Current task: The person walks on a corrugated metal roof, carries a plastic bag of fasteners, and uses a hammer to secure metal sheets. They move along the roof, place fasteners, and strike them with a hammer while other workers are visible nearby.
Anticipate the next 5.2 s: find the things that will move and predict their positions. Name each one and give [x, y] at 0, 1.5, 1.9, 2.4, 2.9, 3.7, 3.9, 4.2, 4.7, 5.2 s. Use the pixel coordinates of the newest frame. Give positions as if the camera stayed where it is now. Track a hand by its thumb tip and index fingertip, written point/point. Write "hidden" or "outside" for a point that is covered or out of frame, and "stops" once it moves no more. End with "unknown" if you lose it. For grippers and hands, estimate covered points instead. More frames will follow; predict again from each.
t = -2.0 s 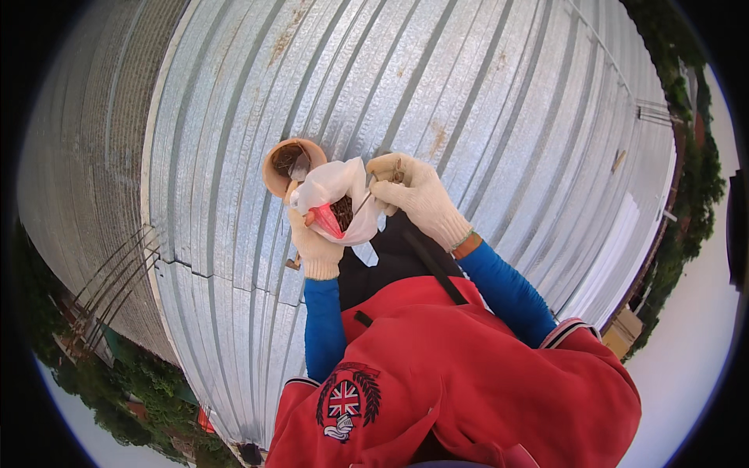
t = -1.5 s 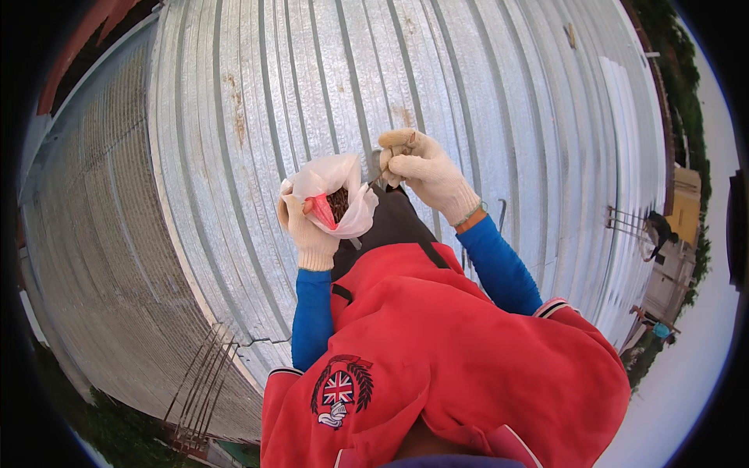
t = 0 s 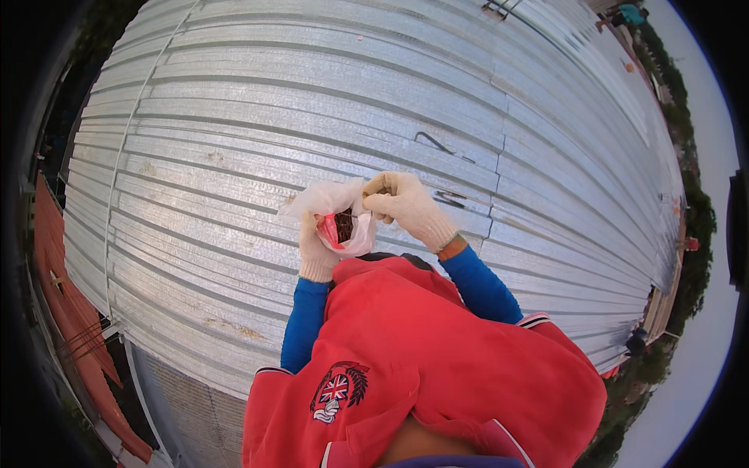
white plastic bag of nails: [337, 218] [339, 189] [347, 191] [352, 195] [356, 210] [465, 228] [472, 222] [491, 217] [470, 217] [455, 239]
left hand: [300, 208]/[330, 193] [328, 162]/[356, 169] [327, 158]/[368, 171] [326, 160]/[361, 173] [349, 171]/[365, 189] [473, 190]/[473, 207] [479, 186]/[479, 204] [499, 181]/[494, 201] [477, 195]/[468, 206] [455, 225]/[447, 230]
right hand: [367, 203]/[364, 200] [368, 186]/[363, 198] [366, 178]/[363, 187] [395, 202]/[389, 204] [426, 274]/[423, 267] [472, 277]/[469, 271] [478, 275]/[475, 270] [478, 280]/[476, 279] [467, 256]/[465, 256] [444, 245]/[441, 246]

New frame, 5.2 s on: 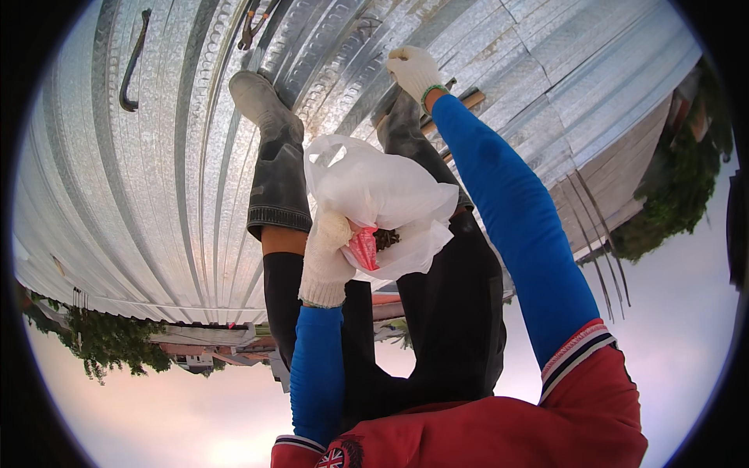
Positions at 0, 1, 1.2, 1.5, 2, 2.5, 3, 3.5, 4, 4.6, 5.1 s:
white plastic bag of nails: [377, 211] [360, 209] [361, 208] [362, 210] [361, 221] [360, 210] [340, 210] [274, 373] outside outside outside
left hand: [330, 226]/[342, 190] [323, 259]/[315, 210] [322, 255]/[316, 208] [321, 251]/[317, 209] [309, 256]/[307, 218] [309, 238]/[313, 201] [293, 216]/[315, 181] [184, 381]/[213, 326] unknown
right hand: [388, 60]/[388, 59] [368, 39]/[375, 35] [375, 42]/[382, 34] [384, 62]/[390, 59] [363, 50]/[364, 44] [383, 59]/[387, 52] [393, 128]/[398, 116] [486, 217]/[480, 199] [516, 187]/[513, 164] [520, 184]/[515, 173] [646, 283]/[622, 267]

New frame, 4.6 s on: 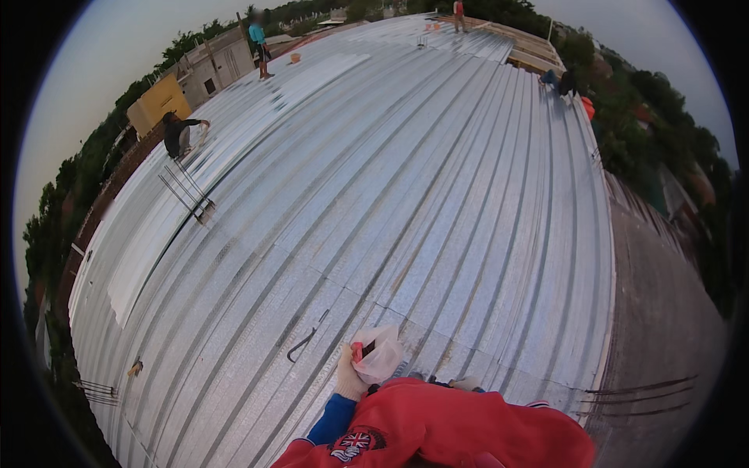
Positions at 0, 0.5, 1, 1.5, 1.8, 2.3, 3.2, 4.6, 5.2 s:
white plastic bag of nails: [378, 353] [387, 346] [385, 341] [388, 325] [381, 320] [341, 327] [286, 308] [296, 141] [289, 119]
left hand: [340, 343]/[368, 336] [362, 331]/[387, 329] [354, 328]/[374, 326] [366, 329]/[376, 318] [328, 323]/[362, 310] [295, 323]/[336, 308] [257, 292]/[288, 286] [290, 142]/[307, 143] [283, 120]/[290, 123]
right hand: [453, 384]/[457, 386] [438, 338]/[435, 345] [398, 348]/[397, 329] [397, 346]/[403, 343] [401, 350]/[401, 347] [344, 370]/[348, 370] [292, 280]/[299, 289] [292, 126]/[292, 126] [280, 111]/[283, 113]

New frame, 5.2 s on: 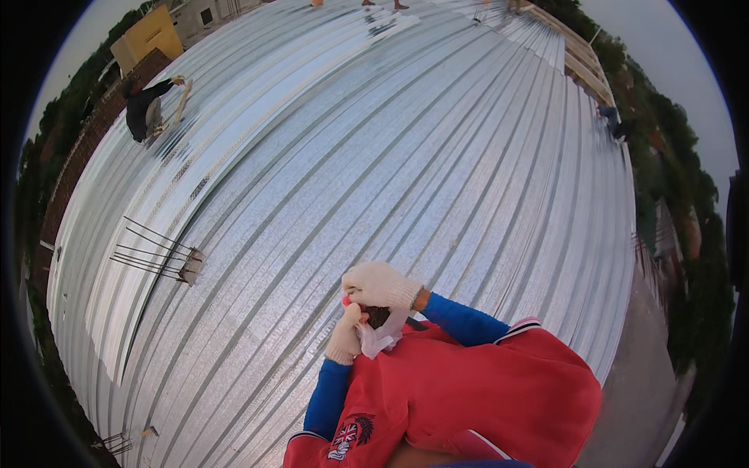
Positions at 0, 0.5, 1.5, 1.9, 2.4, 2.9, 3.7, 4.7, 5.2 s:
white plastic bag of nails: [377, 321] [329, 232] [301, 144] [291, 101] [296, 68] [298, 61] [302, 77] stops
left hand: [354, 306]/[367, 302] [301, 223]/[319, 217] [280, 125]/[302, 127] [274, 89]/[290, 91] [281, 62]/[293, 65] [290, 52]/[300, 55] [289, 64]/[304, 69] [289, 67]/[304, 71] [286, 70]/[298, 73]
right hand: [353, 297]/[356, 291] [339, 198]/[343, 186] [326, 130]/[336, 136] [310, 89]/[312, 99] [313, 57]/[309, 70] [309, 56]/[308, 65] [318, 72]/[316, 79] stops

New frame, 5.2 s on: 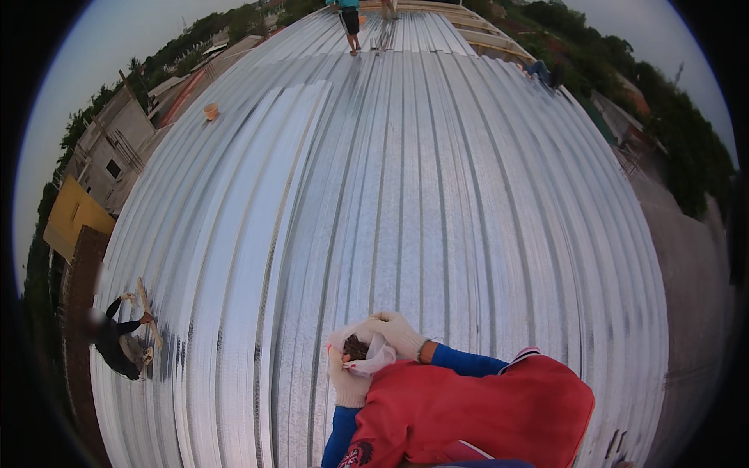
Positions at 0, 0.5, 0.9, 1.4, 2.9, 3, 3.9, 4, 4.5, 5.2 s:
white plastic bag of nails: [362, 349] [359, 344] [358, 343] [358, 344] [359, 348] [358, 347] [359, 344] [358, 343] [356, 343] [330, 311]
left hand: [330, 347]/[348, 336] [330, 343]/[348, 330] [329, 342]/[348, 330] [330, 343]/[350, 330] [332, 345]/[350, 334] [332, 345]/[350, 334] [332, 341]/[349, 329] [330, 342]/[348, 330] [331, 342]/[348, 336] [299, 313]/[316, 310]
right hand: [369, 324]/[366, 324] [368, 320]/[365, 320] [367, 319]/[365, 321] [365, 320]/[363, 321] [365, 321]/[362, 324] [365, 321]/[363, 323] [365, 309]/[368, 304] [361, 317]/[364, 310] [362, 322]/[361, 323] [343, 268]/[345, 277]

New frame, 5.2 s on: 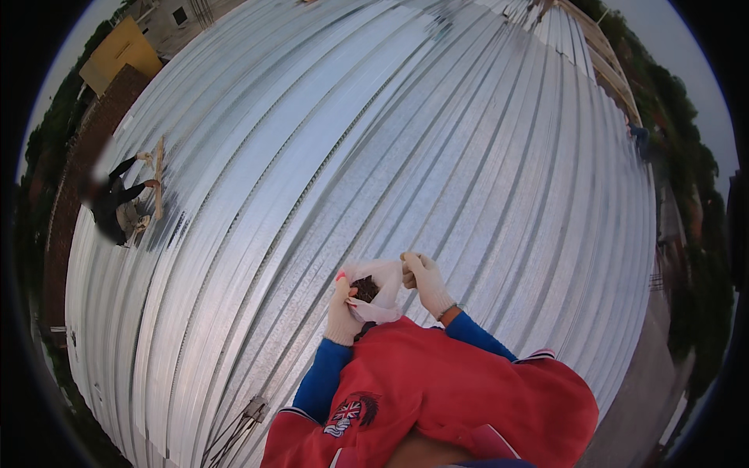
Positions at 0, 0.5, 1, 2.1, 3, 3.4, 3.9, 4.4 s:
white plastic bag of nails: [372, 291] [364, 245] [363, 187] [385, 72] [452, 20] [460, 6] [455, 13] [453, 3]
left hand: [338, 279]/[356, 279] [333, 236]/[346, 240] [330, 181]/[348, 179] [368, 61]/[379, 67] [442, 12]/[449, 18] outside/[456, 5] [444, 7]/[450, 12] outside/[444, 1]
right hand: [408, 257]/[404, 263] [461, 304]/[463, 313] [451, 181]/[449, 184] [440, 141]/[441, 151] [479, 103]/[479, 107] [499, 70]/[499, 78] [494, 71]/[496, 77] [489, 35]/[491, 38]

